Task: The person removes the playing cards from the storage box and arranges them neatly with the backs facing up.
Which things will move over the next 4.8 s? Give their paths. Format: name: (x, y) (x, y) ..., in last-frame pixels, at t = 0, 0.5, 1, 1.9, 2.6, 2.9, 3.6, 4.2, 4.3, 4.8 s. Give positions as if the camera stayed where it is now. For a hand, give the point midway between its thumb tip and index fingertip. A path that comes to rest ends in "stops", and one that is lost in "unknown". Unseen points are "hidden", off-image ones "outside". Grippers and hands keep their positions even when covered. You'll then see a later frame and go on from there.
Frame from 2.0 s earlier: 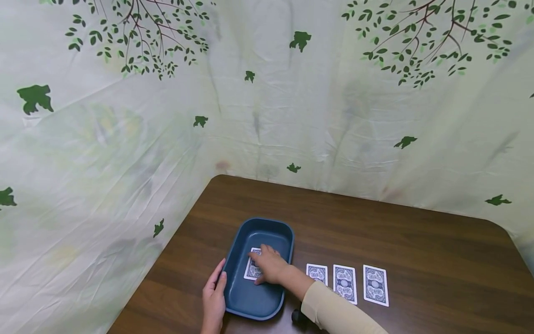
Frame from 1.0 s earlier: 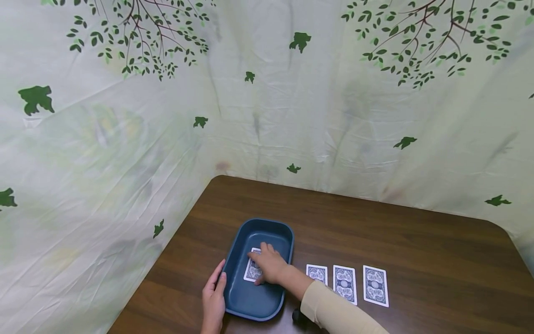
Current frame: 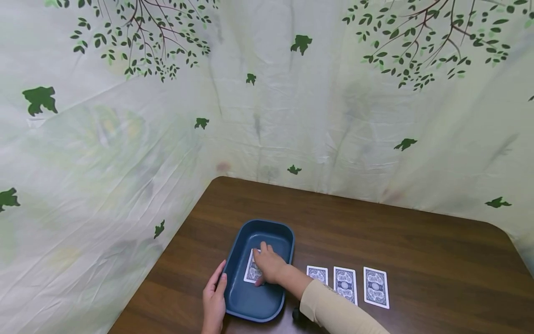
blue-backed playing card: (255, 266) (255, 267) (255, 265) (293, 254) (353, 270) (383, 279) (406, 286) stops
right hand: (245, 267) (243, 268) (242, 272) (274, 261) (336, 278) (364, 287) (385, 292) stops

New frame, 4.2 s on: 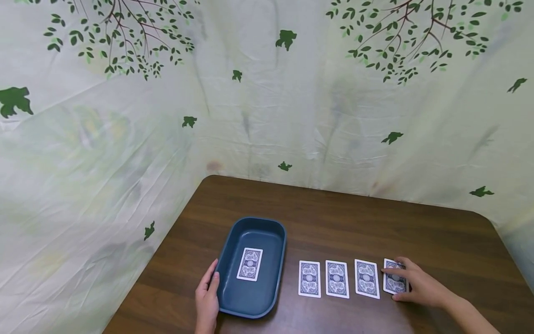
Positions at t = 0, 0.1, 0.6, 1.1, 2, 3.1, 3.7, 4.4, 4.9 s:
right hand: (377, 284) (378, 284) (377, 284) (377, 284) (379, 286) (379, 286) (344, 256) (288, 239) (247, 255)

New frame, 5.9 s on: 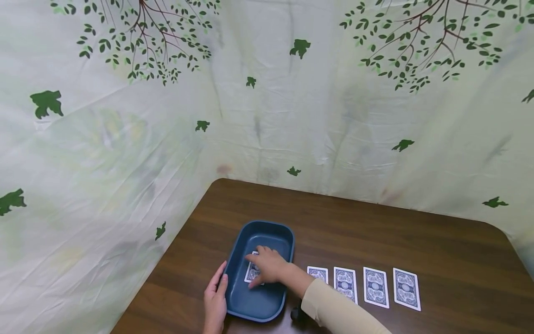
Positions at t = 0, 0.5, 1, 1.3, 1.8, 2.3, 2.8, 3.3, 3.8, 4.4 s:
blue-backed playing card: (254, 269) (254, 268) (255, 267) (255, 266) (255, 267) (256, 267) (256, 266) (259, 261) (266, 255) (353, 267)
right hand: (238, 271) (242, 273) (242, 271) (242, 270) (242, 270) (242, 268) (243, 272) (245, 268) (253, 260) (335, 271)

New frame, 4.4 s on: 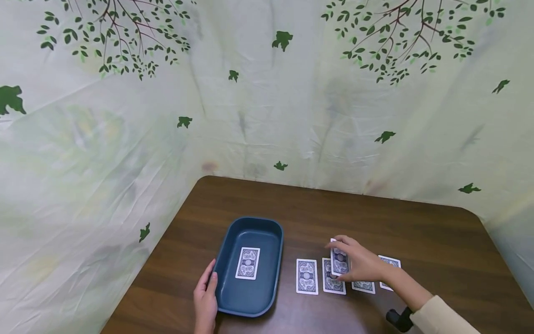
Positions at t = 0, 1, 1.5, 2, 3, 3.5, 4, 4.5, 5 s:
blue-backed playing card: (340, 258) (427, 280) (426, 283) stops
right hand: (323, 264) (409, 288) (409, 290) (405, 289) (403, 285) (335, 247) (274, 246) (238, 261) (229, 270)

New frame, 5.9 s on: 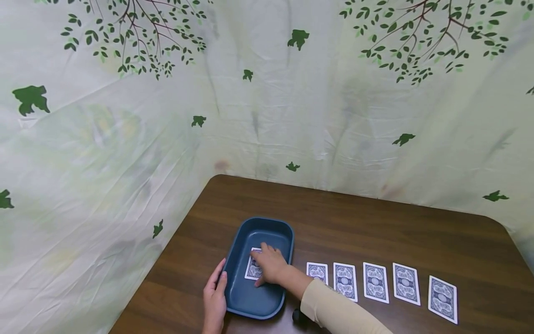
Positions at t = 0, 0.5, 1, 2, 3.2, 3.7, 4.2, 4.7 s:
blue-backed playing card: (255, 264) (255, 265) (255, 265) (257, 262) (379, 273) (450, 291) (482, 307) (483, 309)
right hand: (244, 270) (245, 263) (245, 265) (244, 266) (361, 276) (426, 295) (460, 309) (463, 311)

